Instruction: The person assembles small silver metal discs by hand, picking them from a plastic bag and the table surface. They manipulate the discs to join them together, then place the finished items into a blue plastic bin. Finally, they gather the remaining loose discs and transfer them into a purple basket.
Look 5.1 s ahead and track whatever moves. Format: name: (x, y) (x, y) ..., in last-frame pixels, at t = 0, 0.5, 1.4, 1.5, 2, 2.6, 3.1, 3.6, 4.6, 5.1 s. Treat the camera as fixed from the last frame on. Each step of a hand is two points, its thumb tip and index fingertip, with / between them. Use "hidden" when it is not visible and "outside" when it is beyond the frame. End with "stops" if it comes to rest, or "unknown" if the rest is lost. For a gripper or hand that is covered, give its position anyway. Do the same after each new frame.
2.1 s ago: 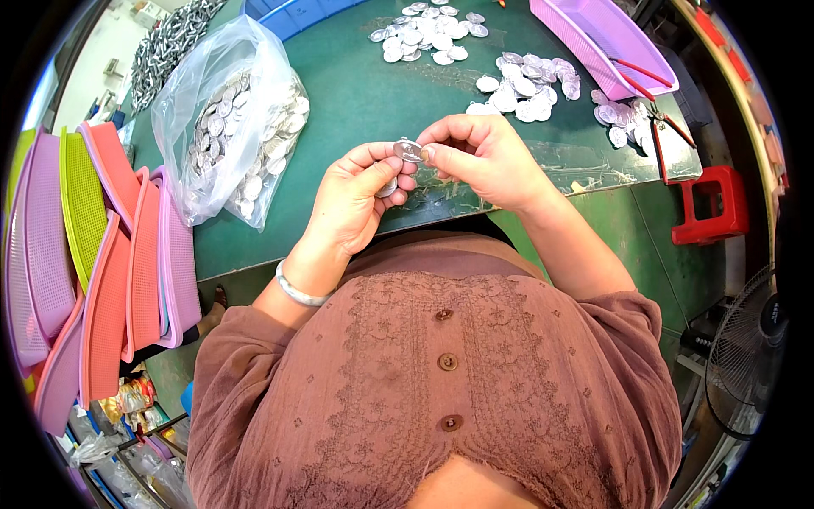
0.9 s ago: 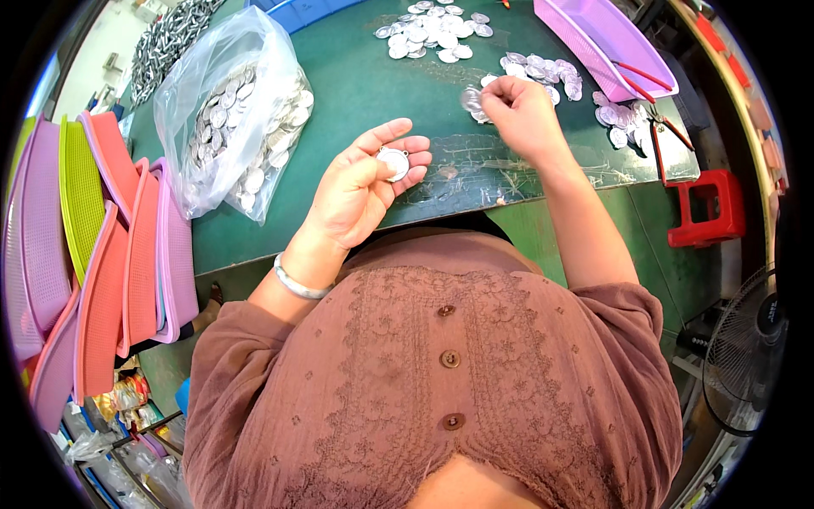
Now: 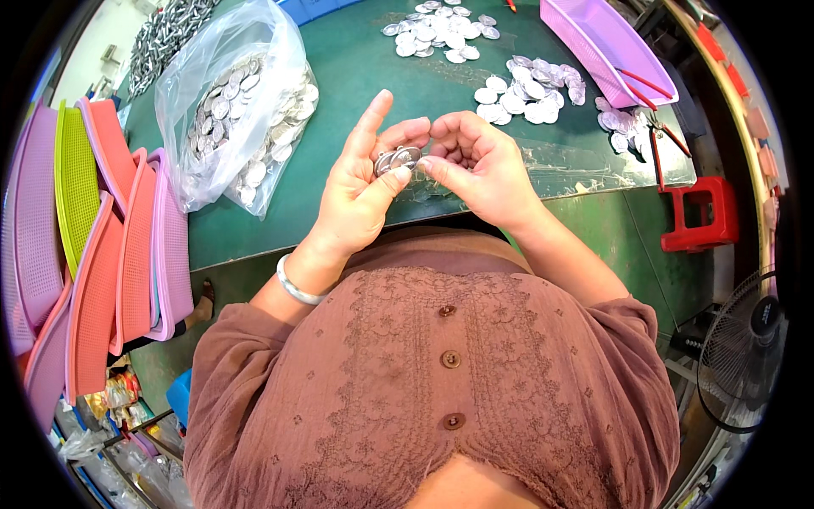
silver metal disc: (404, 158) (407, 167) (423, 148) (424, 147) (424, 150) (424, 151) (465, 110) hidden hidden hidden
silver metal disc: hidden hidden hidden hidden hidden hidden (401, 161) (408, 155) stops
left hand: (411, 170)/(386, 98) (408, 175)/(364, 99) (406, 160)/(418, 135) (408, 158)/(421, 137) (418, 160)/(424, 142) (416, 162)/(425, 141) (408, 170)/(407, 109) (413, 164)/(372, 85) (407, 158)/(415, 142) (408, 159)/(415, 143)
right hand: (427, 160)/(432, 140) (430, 164)/(435, 138) (446, 158)/(446, 147) (449, 159)/(445, 148) (447, 169)/(443, 150) (447, 179)/(443, 157) (478, 119)/(480, 109) (438, 161)/(437, 150) (433, 155)/(433, 152) (430, 161)/(433, 156)

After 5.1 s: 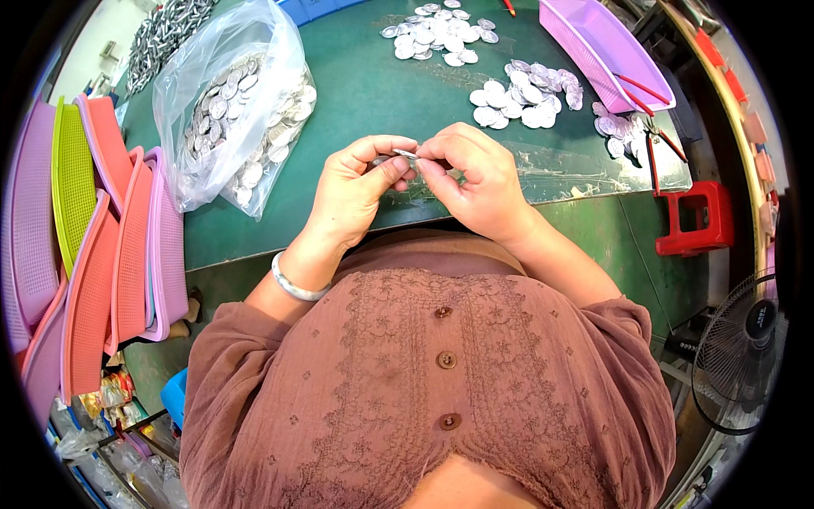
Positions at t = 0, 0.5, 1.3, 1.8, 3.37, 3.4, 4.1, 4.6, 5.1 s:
left hand: (405, 162)/(413, 147) (408, 164)/(417, 149) (412, 166)/(420, 150) (417, 169)/(386, 106) (306, 189)/(291, 160) (306, 189)/(291, 160) (346, 188)/(342, 158) (453, 124)/(457, 91) (461, 57)/(460, 28)
right hand: (427, 165)/(430, 159) (429, 162)/(429, 154) (431, 165)/(433, 152) (437, 162)/(435, 147) (563, 147)/(568, 140) (573, 148)/(578, 141) (598, 133)/(604, 116) (601, 133)/(612, 117) (573, 113)/(577, 97)

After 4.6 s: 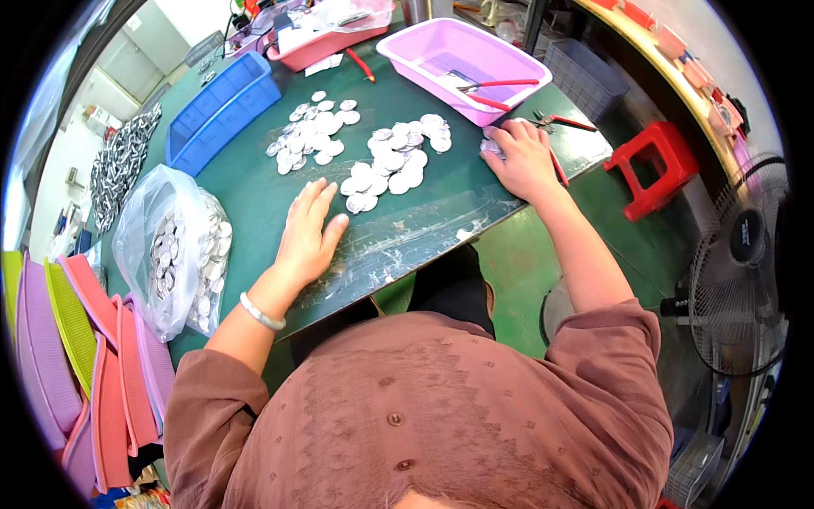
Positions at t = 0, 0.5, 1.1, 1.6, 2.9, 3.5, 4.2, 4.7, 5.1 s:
handful of silver discs: (310, 132) (319, 128) (301, 144) (303, 135) (251, 106) (245, 103) stops
handful of silver discs: hidden hidden hidden hidden (357, 171) (357, 171) (344, 181) (343, 171) (336, 181)
left hand: (337, 219)/(331, 188) (339, 146)/(330, 118) (258, 129)/(253, 132) (296, 147)/(290, 140) (232, 95)/(244, 96) (315, 129)/(304, 117) (309, 154)/(313, 140) (327, 170)/(304, 146) (299, 170)/(290, 162)
right hand: (487, 156)/(493, 133) (437, 157)/(437, 139) (322, 165)/(299, 117) (311, 154)/(299, 129) (227, 102)/(234, 106) (335, 109)/(326, 105) (350, 167)/(335, 131) (344, 162)/(341, 133) (322, 142)/(315, 124)

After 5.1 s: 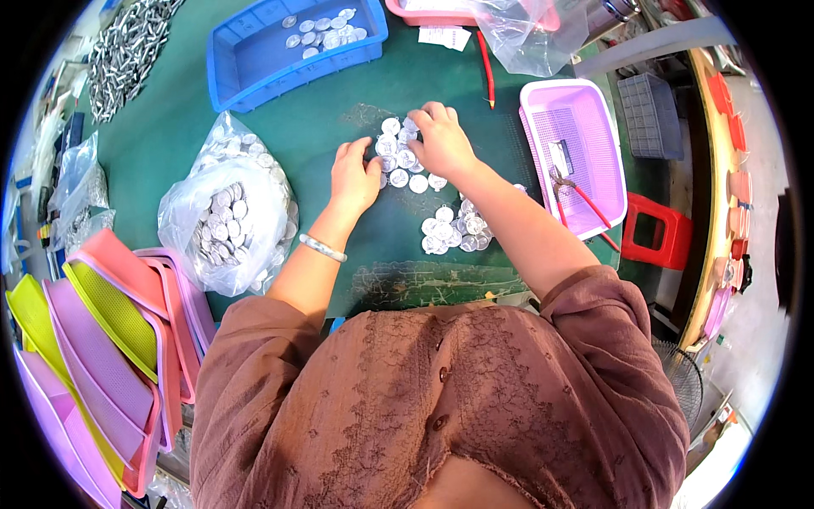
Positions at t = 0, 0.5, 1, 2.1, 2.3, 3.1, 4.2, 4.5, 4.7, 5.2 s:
handful of silver discs: (402, 158) (396, 171) (382, 174) (352, 215) (347, 219) (365, 267) (390, 288) stops
left hand: (379, 160)/(370, 142) (352, 281)/(361, 286) (351, 308)/(361, 304) (354, 280)/(371, 264) (351, 284)/(365, 268) (356, 286)/(366, 270) (353, 295)/(374, 273) stops
right hand: (413, 142)/(412, 116) (368, 207)/(359, 184) (402, 190)/(410, 158) (364, 265)/(371, 223) (364, 294)/(351, 258) (374, 302)/(358, 275) (333, 259)/(315, 239) (369, 292)/(347, 283) (371, 310)/(347, 299) (387, 312)/(352, 298)

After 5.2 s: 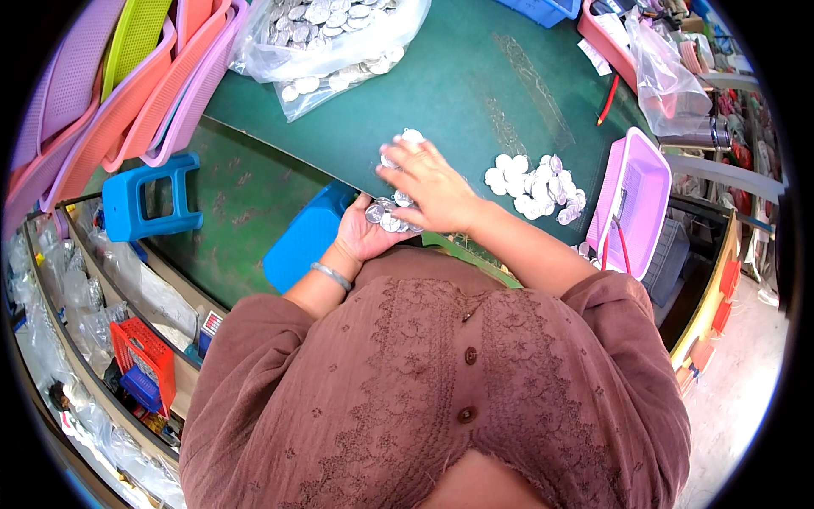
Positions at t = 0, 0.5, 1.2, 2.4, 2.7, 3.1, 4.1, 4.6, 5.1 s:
handful of silver discs: (392, 214) (388, 215) (381, 221) (396, 147) (382, 157) (383, 175) (382, 168) (378, 177) (377, 177)
left hand: (371, 183)/(405, 178) (355, 179)/(403, 176) (370, 199)/(389, 197) (384, 117)/(414, 121) (376, 134)/(391, 132) (377, 151)/(394, 150) (374, 139)/(392, 140) (369, 151)/(387, 150) (369, 151)/(388, 149)
right hand: (401, 216)/(383, 173) (401, 207)/(389, 167) (408, 172)/(404, 146) (402, 157)/(383, 133) (432, 199)/(449, 148) (432, 199)/(438, 161) (431, 168)/(436, 135) (424, 183)/(428, 147) (428, 179)/(422, 157)

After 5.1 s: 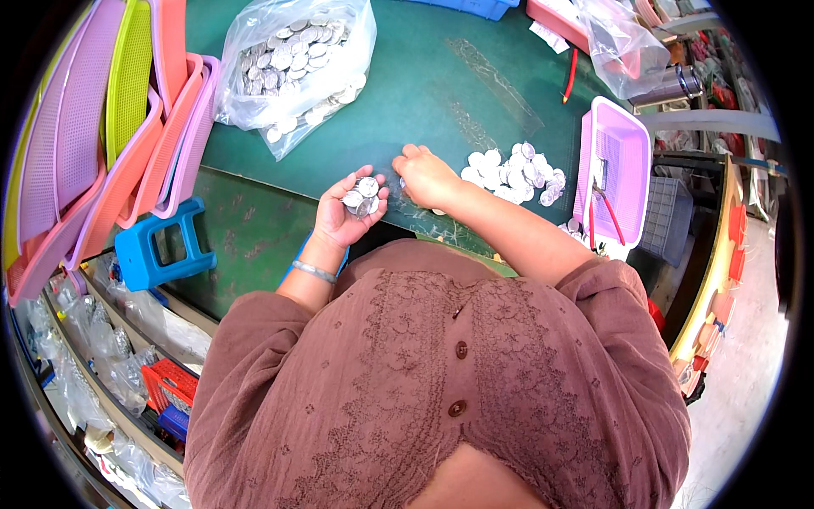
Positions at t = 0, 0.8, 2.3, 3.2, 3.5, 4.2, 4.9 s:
purple plastic basket: (617, 173) (617, 173) (617, 173) (617, 173) (617, 173) (608, 192) (327, 268)
red-handled pliers: (602, 207) (602, 207) (602, 207) (602, 207) (598, 195) (640, 199) (630, 192)
handful of silver discs: (361, 197) (377, 184) outside outside outside outside hidden
left hand: (352, 175)/(369, 169) (366, 159)/(383, 156) outside (475, 122)/(472, 114) (553, 141)/(538, 131) (556, 149)/(554, 146) (297, 302)/(295, 292)
right hand: (412, 189)/(402, 170) (446, 201)/(428, 175) (503, 117)/(513, 104) (573, 220)/(589, 221) (596, 209)/(624, 195) (625, 203)/(643, 203) (510, 176)/(527, 146)

